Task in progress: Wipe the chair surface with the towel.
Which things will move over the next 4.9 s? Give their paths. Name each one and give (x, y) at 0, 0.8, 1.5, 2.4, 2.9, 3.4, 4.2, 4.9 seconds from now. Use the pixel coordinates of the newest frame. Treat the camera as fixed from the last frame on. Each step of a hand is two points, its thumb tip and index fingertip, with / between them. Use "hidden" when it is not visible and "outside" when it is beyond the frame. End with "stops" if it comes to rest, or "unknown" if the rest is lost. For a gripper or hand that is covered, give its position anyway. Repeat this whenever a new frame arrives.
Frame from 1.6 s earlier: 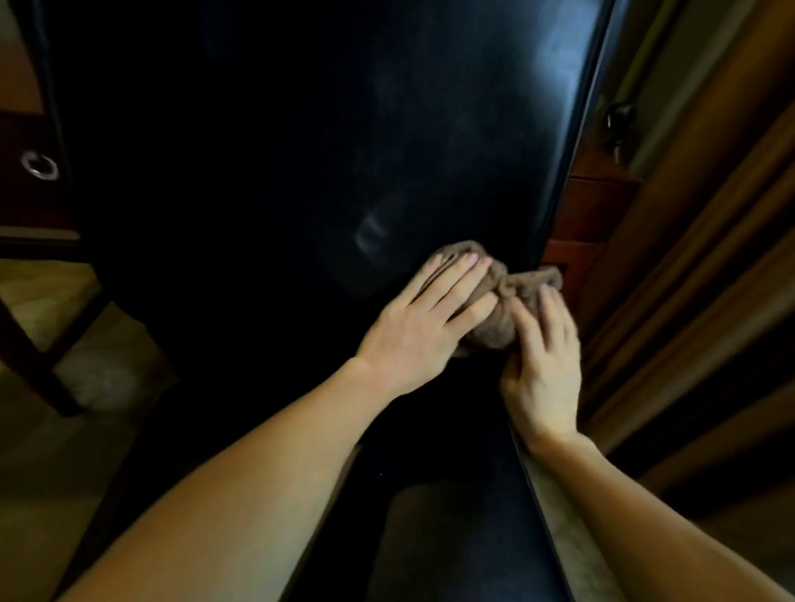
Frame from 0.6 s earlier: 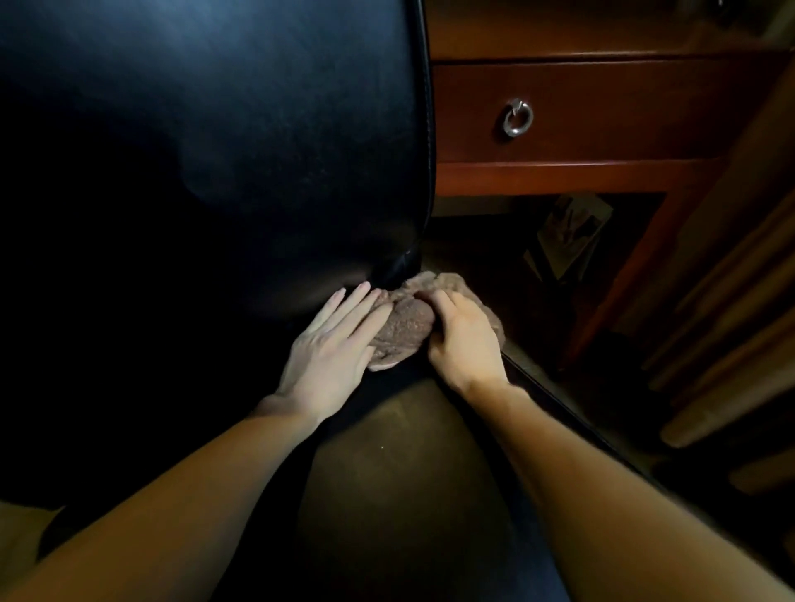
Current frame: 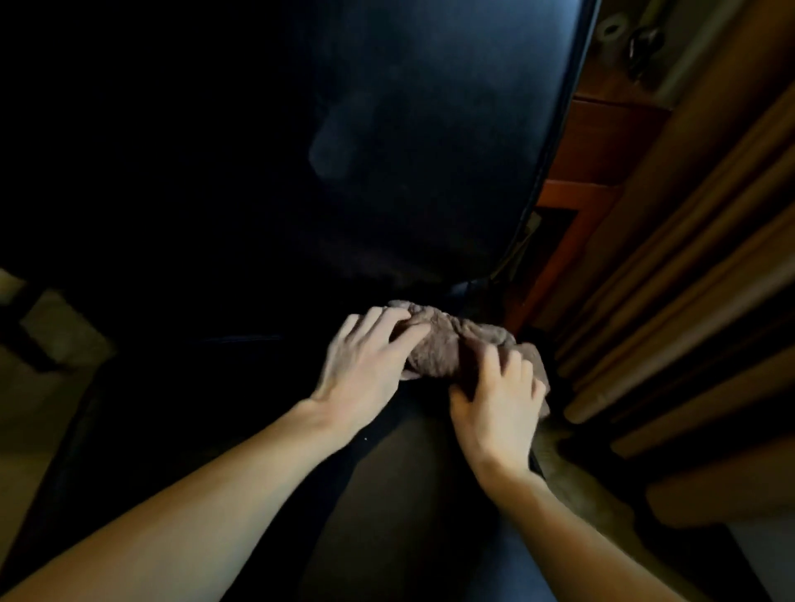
brown towel: (450, 348) (460, 348) (394, 360) outside outside (184, 446) outside outside
black leather office chair: (286, 211) (286, 211) (286, 211) (286, 211) (286, 211) (286, 211) (206, 255) outside
left hand: (404, 359)/(420, 323) (416, 357)/(435, 331) (348, 339)/(348, 325) outside outside (103, 461)/(102, 383) outside unknown
right hand: (459, 395)/(481, 353) (487, 373)/(485, 335) (415, 358)/(411, 324) outside outside (199, 446)/(260, 342) outside outside

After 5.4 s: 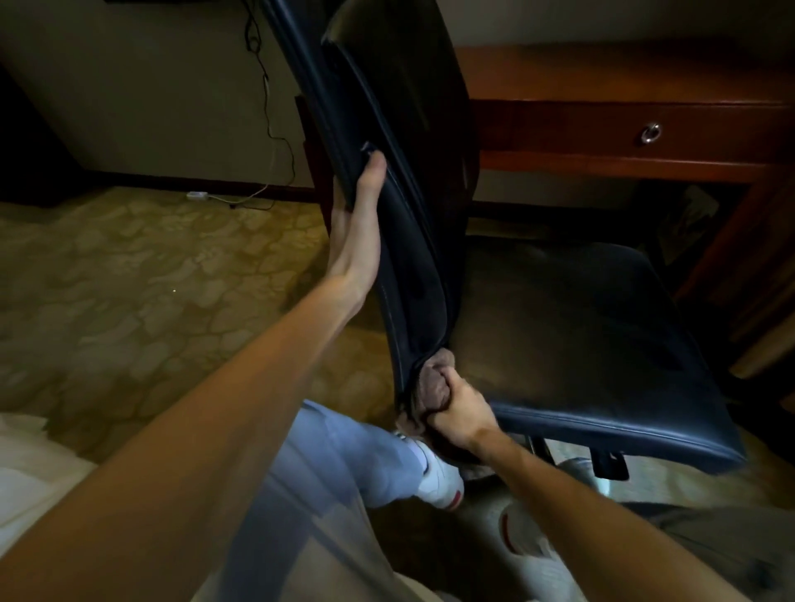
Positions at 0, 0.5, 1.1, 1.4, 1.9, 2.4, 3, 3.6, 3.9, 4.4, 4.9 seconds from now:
brown towel: (431, 397) (445, 418) (432, 407) (421, 419) (420, 403) (414, 330) outside (475, 355) (480, 162) (321, 1) (434, 249)
black leather office chair: (429, 254) (432, 253) (423, 245) (425, 253) (433, 251) (432, 221) (443, 272) (432, 263) (432, 314) (432, 300) (419, 191)
left hand: (385, 156)/(363, 161) (409, 171)/(362, 172) (396, 167)/(370, 166) (400, 162)/(377, 167) (410, 158)/(381, 168) (362, 118)/(407, 170) (266, 38)/(359, 112) (352, 105)/(380, 133) (314, 68)/(342, 96) outside outside
right hand: (427, 419)/(435, 370) (455, 439)/(444, 395) (435, 437)/(438, 386) (417, 422)/(438, 410) (432, 378)/(429, 368) (433, 265)/(412, 258) (476, 72)/outside (472, 404)/(447, 378) (522, 233)/(520, 111) (356, 116)/outside (464, 263)/(441, 198)

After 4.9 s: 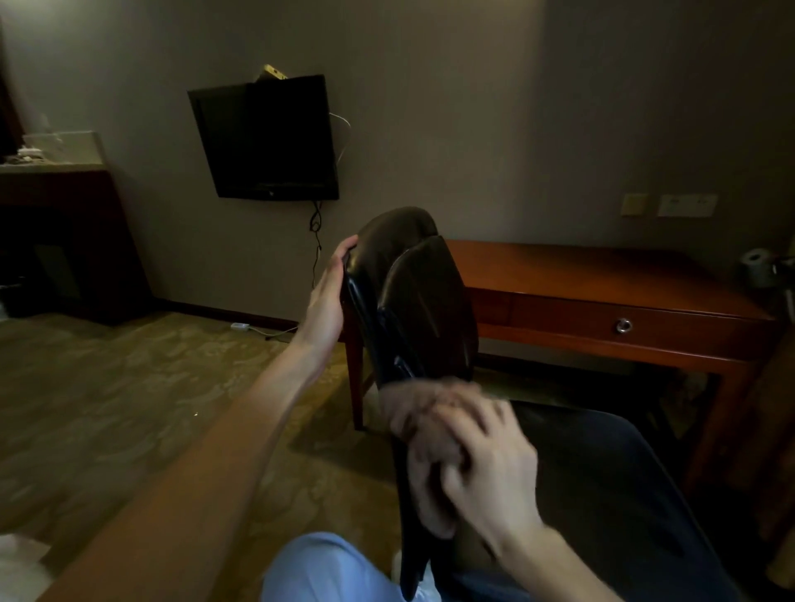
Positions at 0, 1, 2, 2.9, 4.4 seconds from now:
brown towel: (430, 441) (422, 246) (448, 290) (465, 359) (456, 272)
black leather office chair: (429, 366) (428, 357) (421, 332) (451, 304) (415, 327)
left hand: (339, 250)/(367, 235) (359, 264)/(361, 237) (365, 248)/(361, 269) (379, 242)/(380, 264) (368, 246)/(365, 228)
right hand: (451, 453)/(436, 407) (439, 254)/(433, 190) (426, 316)/(424, 276) (453, 367)/(452, 342) (448, 252)/(447, 228)

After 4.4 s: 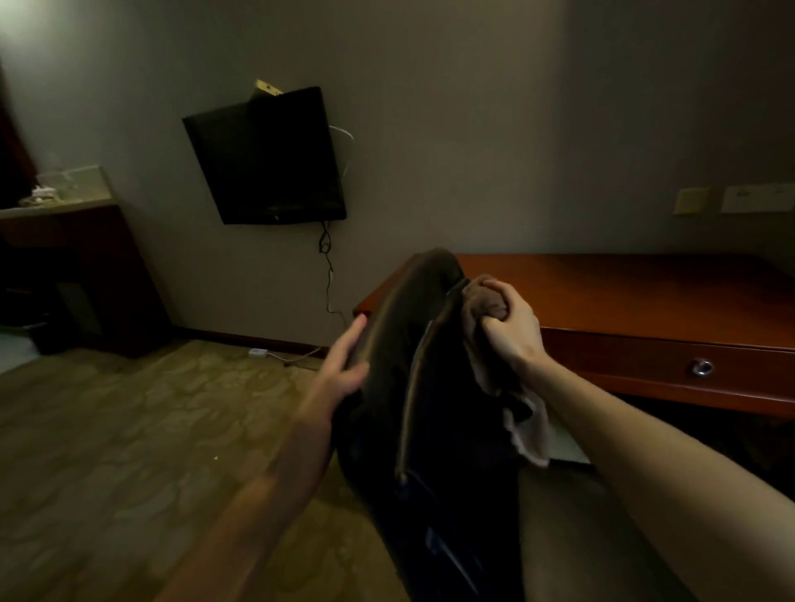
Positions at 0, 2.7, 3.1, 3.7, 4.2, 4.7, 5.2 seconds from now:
brown towel: (494, 348) outside (397, 375) outside hidden outside outside
black leather office chair: (447, 465) outside outside outside outside outside outside
left hand: (373, 348)/(369, 315) (362, 328)/(407, 343) (370, 382)/(419, 374) (378, 390)/(381, 367) (680, 565)/(686, 565) outside/(653, 440) outside/(733, 447)
right hand: (481, 323)/(477, 287) (611, 499)/(543, 457) (393, 385)/(369, 339) outside unknown

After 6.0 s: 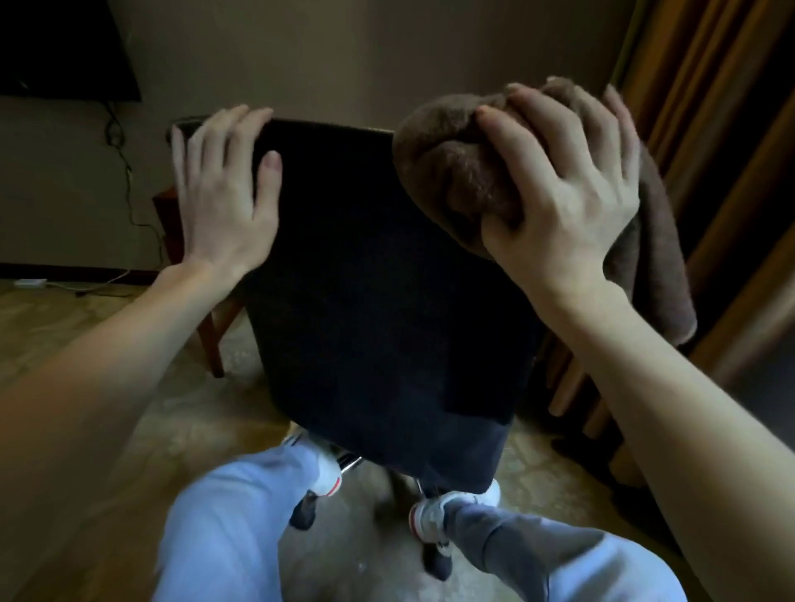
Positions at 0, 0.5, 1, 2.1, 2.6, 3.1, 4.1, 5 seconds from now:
brown towel: (528, 186) (452, 401) (460, 197) (409, 407) (327, 154) (348, 403) (305, 149) (344, 407)
black leather office chair: (379, 323) (394, 274) (368, 323) (390, 279) (369, 342) (379, 296) (385, 329) (361, 278)
left hand: (266, 148)/(256, 110) (303, 161)/(300, 115) (274, 154)/(272, 115) (260, 152)/(253, 128) (111, 125)/(172, 157) (170, 200)/(184, 185) (221, 211)/(265, 248) (230, 246)/(255, 239)
right hand: (503, 152)/(505, 107) (404, 413)/(403, 409) (455, 226)/(453, 166) (384, 438)/(362, 420) (324, 115)/(299, 62) (291, 395)/(296, 400) (314, 114)/(295, 56) (301, 424)/(298, 422)

